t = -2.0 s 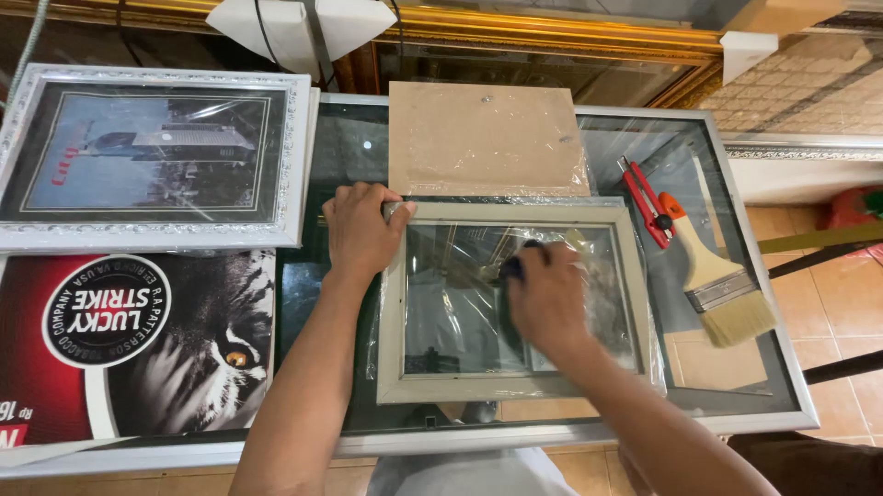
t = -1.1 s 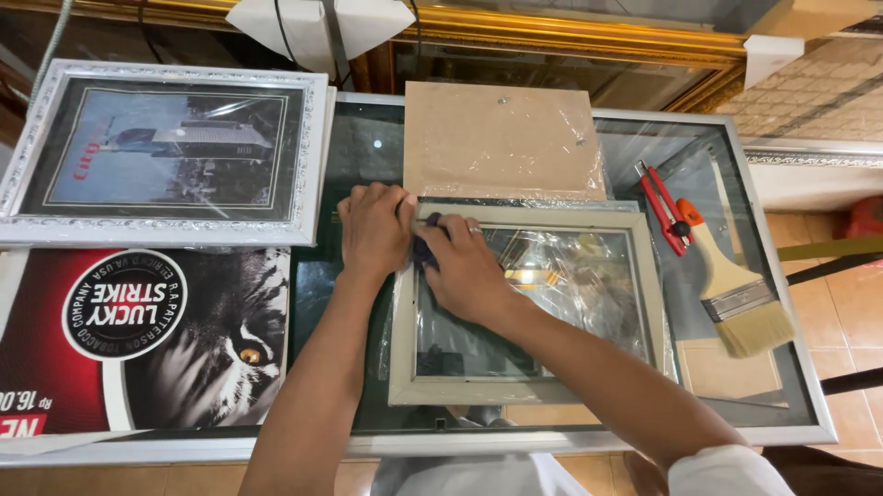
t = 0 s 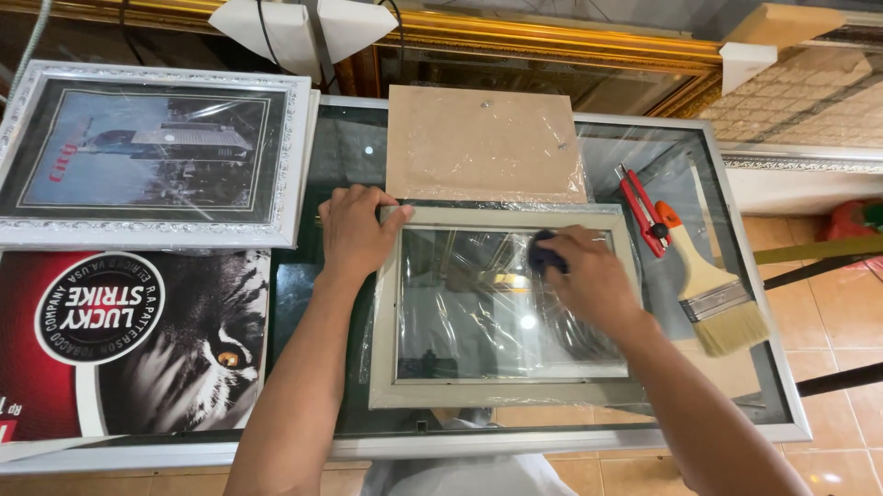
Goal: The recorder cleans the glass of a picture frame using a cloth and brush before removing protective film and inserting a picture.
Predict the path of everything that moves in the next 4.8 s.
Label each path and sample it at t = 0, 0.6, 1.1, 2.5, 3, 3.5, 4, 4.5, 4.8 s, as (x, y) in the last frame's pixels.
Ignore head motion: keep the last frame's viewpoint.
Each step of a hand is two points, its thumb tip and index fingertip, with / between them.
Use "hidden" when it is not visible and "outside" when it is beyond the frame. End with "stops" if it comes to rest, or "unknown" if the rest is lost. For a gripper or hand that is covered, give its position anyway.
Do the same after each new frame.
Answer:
dark blue cloth: (545, 255) (598, 350) (405, 323) (471, 262) (472, 248) (593, 277) (436, 287) (563, 254) (403, 248)
right hand: (552, 273)/(542, 248) (608, 375)/(596, 342) (405, 349)/(399, 318) (463, 287)/(465, 259) (471, 268)/(471, 248) (589, 295)/(588, 276) (428, 310)/(429, 288) (554, 271)/(560, 249) (409, 268)/(398, 250)

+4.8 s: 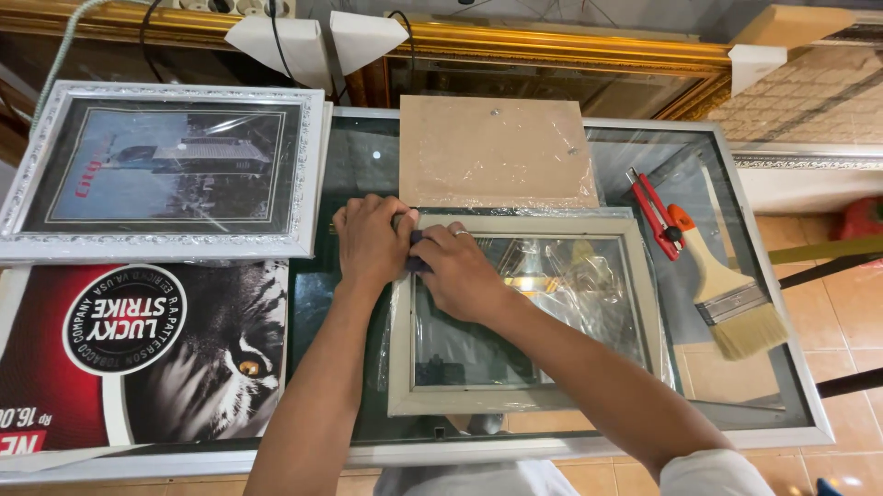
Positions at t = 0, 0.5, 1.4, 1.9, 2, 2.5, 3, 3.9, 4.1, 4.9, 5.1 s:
dark blue cloth: (417, 252) (450, 348) (480, 371) (497, 417) (497, 421) (481, 384) (476, 402) (423, 254) (423, 258) (433, 260) (425, 257)
left hand: (412, 217)/(405, 218) (415, 204)/(388, 176) (470, 391)/(460, 342) (488, 443)/(503, 350) (492, 450)/(525, 360) (491, 406)/(475, 350) (494, 421)/(484, 366) (431, 264)/(401, 266) (429, 268)/(398, 264) (448, 274)/(415, 266) (449, 272)/(412, 263)
right hand: (423, 272)/(412, 255) (460, 367)/(445, 335) (535, 427)/(514, 353) (539, 391)/(512, 389) (546, 396)/(519, 394) (508, 408)/(509, 355) (509, 401)/(515, 387) (601, 228)/(603, 218) stops

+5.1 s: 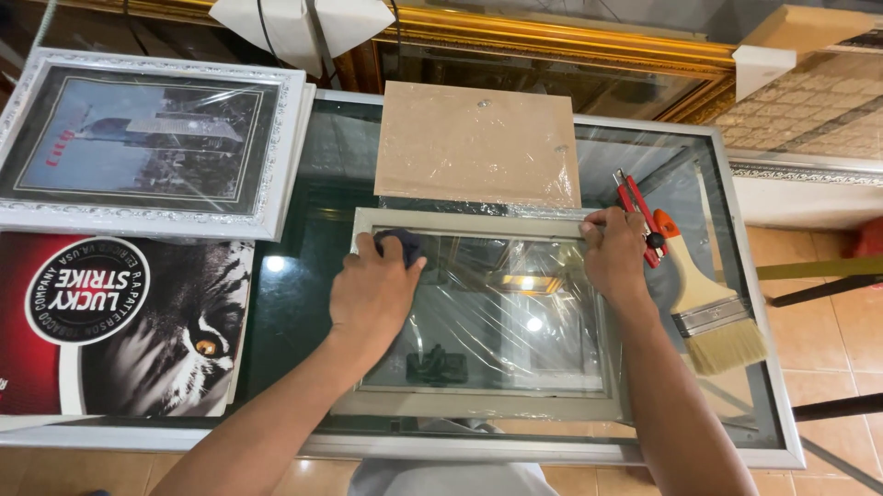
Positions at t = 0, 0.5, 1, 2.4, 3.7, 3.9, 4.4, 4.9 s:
dark blue cloth: (397, 247) (495, 253) (580, 253) (405, 329) (400, 275) (472, 279) (517, 260) (446, 259)
left hand: (421, 263)/(384, 252) (505, 275)/(480, 256) (575, 273)/(566, 250) (389, 350)/(406, 329) (416, 290)/(398, 287) (486, 292)/(474, 286) (522, 275)/(502, 263) (459, 276)/(446, 265)

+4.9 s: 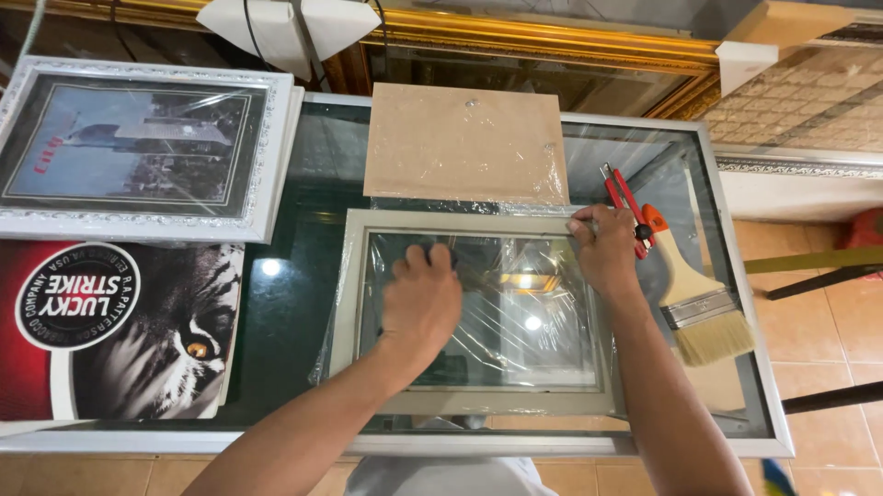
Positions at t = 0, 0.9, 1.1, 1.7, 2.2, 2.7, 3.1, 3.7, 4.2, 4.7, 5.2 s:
dark blue cloth: (435, 262) (433, 246) (500, 253) (578, 354) (580, 302) (598, 269) (494, 266) (372, 344) (557, 330) (490, 303) (378, 301)
left hand: (448, 278)/(435, 267) (450, 266)/(435, 254) (525, 264)/(518, 256) (576, 373)/(580, 357) (551, 285)/(571, 237) (379, 212)/(368, 186) (366, 216)/(362, 213) (357, 215)/(359, 214) (362, 213)/(354, 216) (358, 210)/(352, 214) (368, 214)/(358, 218)
right hand: (569, 226)/(573, 218) (570, 227)/(572, 220) (568, 223)/(571, 217) (569, 229)/(571, 219) (617, 318)/(579, 282) (597, 257)/(605, 251) (495, 284)/(498, 257) (389, 364)/(367, 341) (560, 348)/(560, 310) (488, 318)/(487, 282) (378, 322)/(378, 295)

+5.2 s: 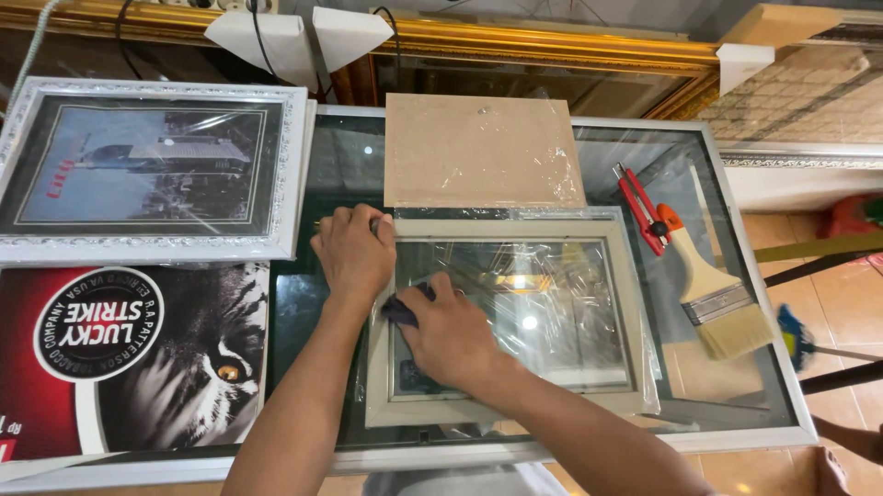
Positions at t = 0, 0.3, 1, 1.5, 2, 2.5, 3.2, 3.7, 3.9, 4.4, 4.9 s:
dark blue cloth: (406, 307) (609, 269) (408, 359) (424, 250) (594, 257) (574, 360) (597, 294) (504, 281) (599, 261) (473, 255) (451, 268)
right hand: (407, 329)/(406, 302) (603, 279)/(612, 264) (418, 384)/(414, 367) (429, 266)/(424, 250) (599, 264)/(596, 252) (590, 376)/(570, 361) (596, 313)/(605, 288) (500, 291)/(498, 266) (597, 276)/(604, 252) (477, 265)/(480, 249) (449, 286)/(460, 270)

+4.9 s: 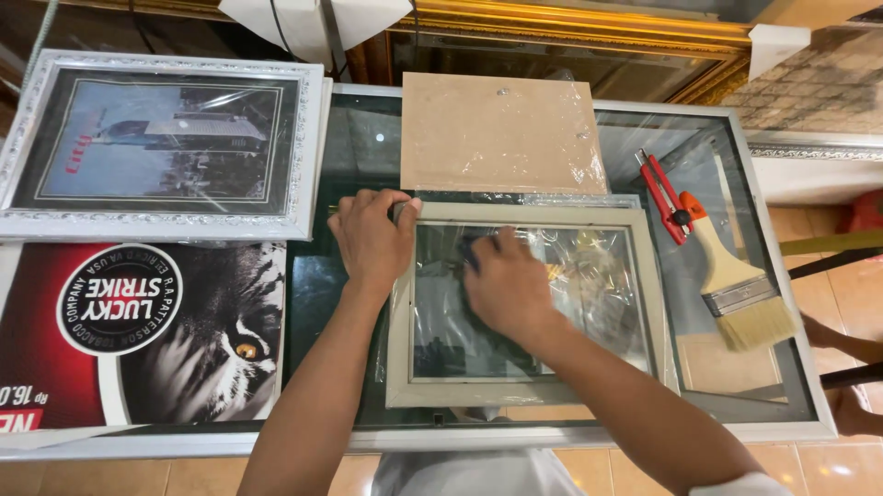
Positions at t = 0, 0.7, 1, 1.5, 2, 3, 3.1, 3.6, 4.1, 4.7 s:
dark blue cloth: (472, 252) (446, 360) (656, 362) (413, 337) (580, 282) (425, 263) (452, 258) (472, 254) (429, 341) (482, 246)
right hand: (470, 270)/(481, 254) (465, 384)/(442, 363) (670, 372)/(656, 366) (413, 353)/(402, 331) (571, 297)/(583, 271) (421, 276)/(429, 254) (450, 269)/(450, 245) (468, 269)/(478, 244) (435, 361)/(423, 339) (490, 251)/(486, 239)

